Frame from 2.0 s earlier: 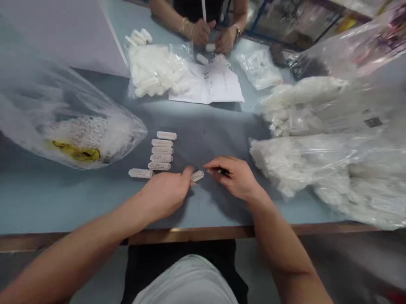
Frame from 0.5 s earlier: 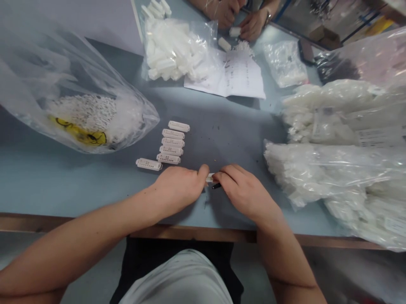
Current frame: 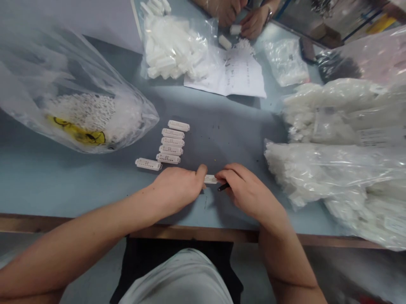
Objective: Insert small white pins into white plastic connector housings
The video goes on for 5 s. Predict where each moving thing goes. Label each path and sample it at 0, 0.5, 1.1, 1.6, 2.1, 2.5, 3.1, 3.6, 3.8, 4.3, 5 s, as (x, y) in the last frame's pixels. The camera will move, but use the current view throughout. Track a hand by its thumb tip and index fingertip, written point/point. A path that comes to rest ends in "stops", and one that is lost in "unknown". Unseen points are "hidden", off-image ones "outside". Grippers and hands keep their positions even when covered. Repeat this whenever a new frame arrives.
white plastic connector housing: (210, 179) (211, 179) (211, 179) (211, 178) (211, 178) (210, 178) (208, 177) (209, 175) (208, 178) (211, 180) (227, 160)
black tweezers: (224, 187) (222, 187) (219, 185) (229, 194) (224, 194) (231, 192) (230, 189) (226, 190) (230, 187) (234, 185) (231, 166)
left hand: (193, 185)/(197, 177) (201, 186)/(197, 180) (203, 187)/(199, 181) (201, 185)/(197, 179) (199, 186)/(197, 180) (201, 186)/(196, 178) (200, 183)/(195, 175) (201, 182)/(194, 174) (200, 181)/(196, 170) (199, 140)/(202, 156) (217, 170)/(205, 168)
right hand: (226, 181)/(217, 180) (223, 183)/(218, 183) (225, 181)/(217, 183) (225, 185)/(218, 184) (222, 189)/(212, 179) (230, 183)/(214, 174) (227, 182)/(213, 175) (222, 185)/(208, 176) (226, 179)/(211, 169) (225, 173)/(214, 165) (229, 165)/(229, 161)

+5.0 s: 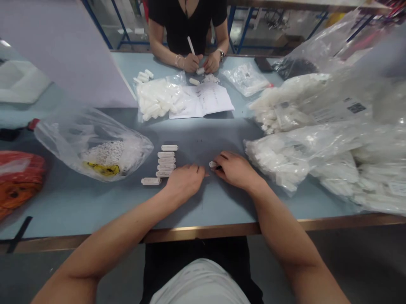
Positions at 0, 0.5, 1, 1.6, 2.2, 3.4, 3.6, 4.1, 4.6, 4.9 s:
white plastic connector housing: (213, 165) (215, 166) (205, 183) (205, 184) (205, 184) (201, 177) (201, 177) (200, 174) stops
black tweezers: (218, 169) (219, 170) (211, 184) (202, 164) (218, 171) (211, 179) (211, 179) (213, 184) stops
left hand: (205, 174)/(197, 176) (196, 173)/(204, 163) (186, 161)/(192, 152) (181, 158)/(183, 154) (200, 187)/(196, 182) (199, 181)/(194, 178) (199, 182)/(194, 179) (198, 180)/(194, 176) stops
right hand: (216, 169)/(216, 165) (216, 168)/(216, 166) (208, 186)/(206, 181) (200, 165)/(197, 165) (214, 171)/(205, 171) (214, 173)/(201, 177) (215, 173)/(201, 177) (208, 180)/(200, 177) (213, 176)/(202, 173) (215, 175)/(203, 176)

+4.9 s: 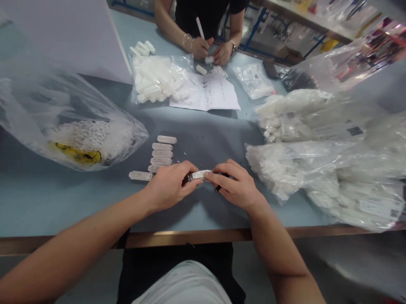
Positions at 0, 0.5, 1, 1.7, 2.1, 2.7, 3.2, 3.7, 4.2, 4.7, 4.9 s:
white plastic connector housing: (201, 174) (188, 151) (190, 154) (196, 164) (199, 170) (200, 172) (200, 170) (201, 171) (203, 178) (204, 189) (204, 189)
black tweezers: (219, 187) (205, 171) (203, 167) (226, 165) (211, 177) (210, 178) (213, 184) (214, 186) (238, 174) (229, 174) (225, 179)
left hand: (198, 179)/(194, 175) (187, 156)/(179, 152) (189, 160)/(182, 156) (192, 169)/(189, 163) (196, 176)/(193, 169) (196, 178)/(192, 172) (197, 177)/(192, 171) (198, 177)/(193, 172) (199, 183)/(196, 175) (198, 193)/(195, 184) (197, 194)/(196, 185)
right hand: (217, 177)/(205, 177) (205, 169)/(198, 166) (204, 169)/(199, 166) (218, 164)/(212, 162) (214, 173)/(202, 173) (213, 174)/(202, 174) (213, 176)/(200, 172) (213, 178)/(203, 175) (236, 167)/(221, 164) (219, 177)/(220, 178) (217, 182)/(216, 183)

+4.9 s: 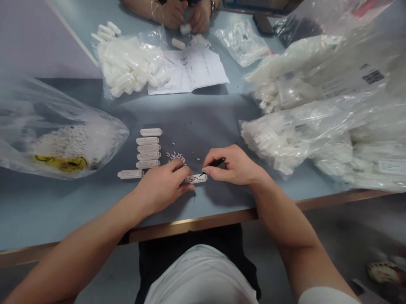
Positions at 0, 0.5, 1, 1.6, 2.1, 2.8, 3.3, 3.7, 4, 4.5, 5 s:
black tweezers: (214, 165) (213, 169) (213, 167) (214, 166) (214, 166) (218, 162) (222, 158) (226, 151) (202, 159) (218, 150) (217, 161)
left hand: (191, 184)/(189, 175) (191, 185)/(192, 181) (192, 184)/(191, 179) (191, 182)/(191, 178) (190, 181)/(195, 175) (187, 180)/(195, 176) (187, 180)/(201, 175) (187, 179)/(202, 174) (188, 181)/(203, 174) (192, 178)/(193, 167) (189, 180)/(188, 163)
right hand: (206, 169)/(206, 171) (207, 176)/(206, 177) (206, 174)/(206, 175) (206, 171)/(207, 173) (205, 172)/(207, 174) (208, 168)/(210, 169) (211, 163)/(212, 165) (213, 151)/(215, 156) (203, 159)/(198, 160) (213, 153)/(206, 153) (212, 163)/(205, 166)

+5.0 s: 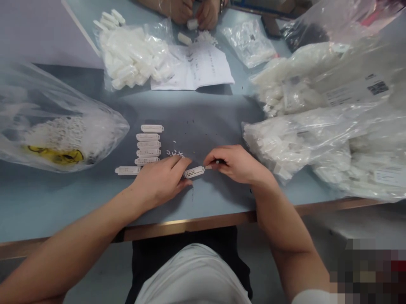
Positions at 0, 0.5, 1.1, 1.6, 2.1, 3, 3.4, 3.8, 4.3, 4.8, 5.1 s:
black tweezers: (218, 162) (215, 167) (215, 170) (221, 174) (224, 161) (213, 154) (212, 172) (213, 176) (215, 177) stops
left hand: (188, 180)/(188, 162) (189, 180)/(187, 170) (189, 181)/(188, 172) (189, 181)/(188, 172) (190, 181)/(188, 171) (168, 143)/(170, 147) (189, 155)/(189, 160) (190, 156)/(189, 163) (190, 180)/(186, 170) (191, 179)/(183, 173) (190, 179)/(183, 172)
right hand: (212, 164)/(205, 167) (213, 167)/(202, 173) (212, 167)/(201, 174) (210, 170)/(203, 176) (211, 156)/(202, 158) (209, 149)/(197, 146) (196, 161)/(194, 161) (200, 162)/(193, 162) (209, 171)/(206, 177) stops

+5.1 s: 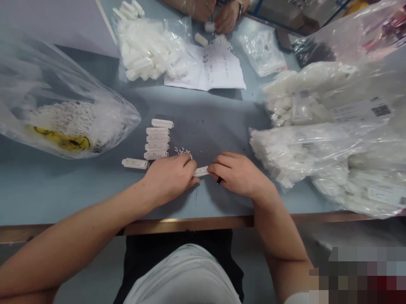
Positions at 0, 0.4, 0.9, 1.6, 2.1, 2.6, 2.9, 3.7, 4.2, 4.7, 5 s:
left hand: (196, 178)/(189, 170) (197, 177)/(189, 170) (200, 177)/(190, 170) (198, 176)/(188, 168) (197, 177)/(187, 170) (179, 147)/(175, 143) (184, 153)/(185, 156) (203, 156)/(201, 159) (194, 177)/(191, 167) (197, 176)/(189, 172) (199, 175)/(189, 174)
right hand: (216, 171)/(211, 175) (218, 171)/(213, 175) (216, 171)/(213, 174) (216, 172)/(208, 170) (215, 173)/(205, 167) (214, 174)/(203, 169) (212, 175)/(205, 173) (209, 162)/(205, 162) (210, 169)/(207, 174) stops

